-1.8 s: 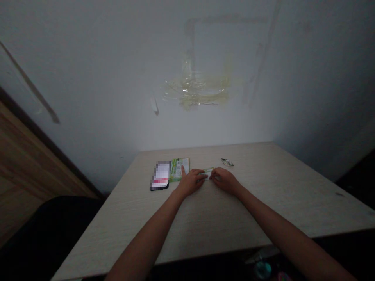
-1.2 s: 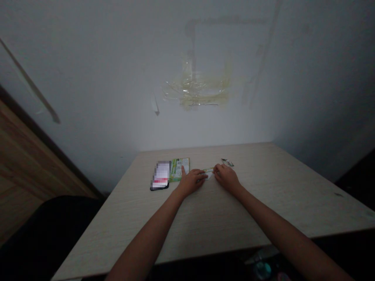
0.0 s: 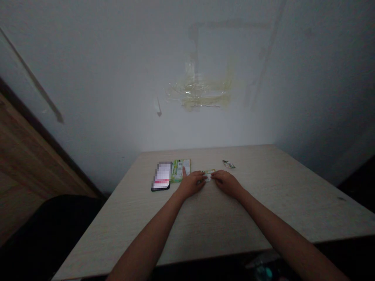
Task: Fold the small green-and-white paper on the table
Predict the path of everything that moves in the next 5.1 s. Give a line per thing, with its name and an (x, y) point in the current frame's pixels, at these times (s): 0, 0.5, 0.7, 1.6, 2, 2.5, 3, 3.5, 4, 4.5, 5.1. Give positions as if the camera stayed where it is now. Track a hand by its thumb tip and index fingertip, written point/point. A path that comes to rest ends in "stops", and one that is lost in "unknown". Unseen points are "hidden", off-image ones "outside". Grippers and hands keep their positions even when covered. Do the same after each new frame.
right hand: (217, 180)/(210, 178) (216, 181)/(209, 178) (216, 182)/(209, 179) (210, 182)/(210, 181) (210, 181)/(210, 182) (210, 182)/(211, 183) (209, 182)/(211, 182) (210, 182)/(210, 182) (211, 182)/(205, 179) stops

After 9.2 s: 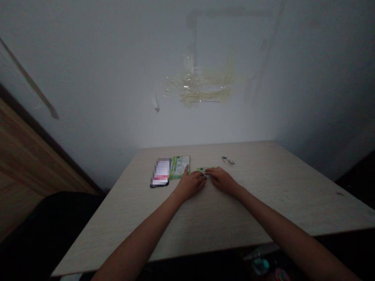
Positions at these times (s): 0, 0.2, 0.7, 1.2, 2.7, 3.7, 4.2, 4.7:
left hand: (205, 182)/(208, 180) (204, 182)/(208, 179) (204, 181)/(208, 180) (205, 184)/(208, 181) (196, 175)/(199, 173) (201, 178)/(203, 176) (204, 183)/(206, 178) (203, 184)/(207, 179)

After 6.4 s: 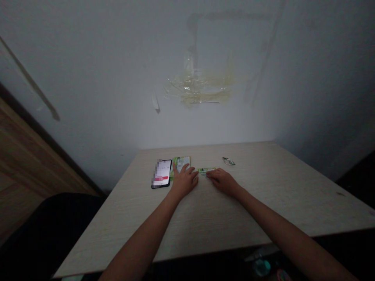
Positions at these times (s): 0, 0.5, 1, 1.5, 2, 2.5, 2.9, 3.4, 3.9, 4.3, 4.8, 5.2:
left hand: (198, 178)/(200, 174) (200, 179)/(203, 176) (203, 185)/(207, 179) (204, 185)/(208, 180) (204, 183)/(207, 179) (199, 178)/(200, 174) (197, 177)/(199, 173) (197, 176)/(198, 173) (201, 179)/(203, 176) (203, 182)/(205, 177) (206, 187)/(208, 179) (206, 186)/(207, 179)

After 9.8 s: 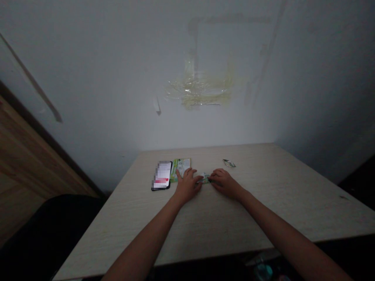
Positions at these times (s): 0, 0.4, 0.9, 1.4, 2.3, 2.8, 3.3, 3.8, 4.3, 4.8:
right hand: (213, 184)/(207, 180) (213, 184)/(206, 181) (212, 184)/(207, 182) (212, 181)/(209, 181) (208, 180)/(211, 180) (209, 180)/(210, 179) (211, 178)/(209, 177) (216, 175)/(212, 170) (214, 175)/(211, 174) (210, 180)/(207, 176)

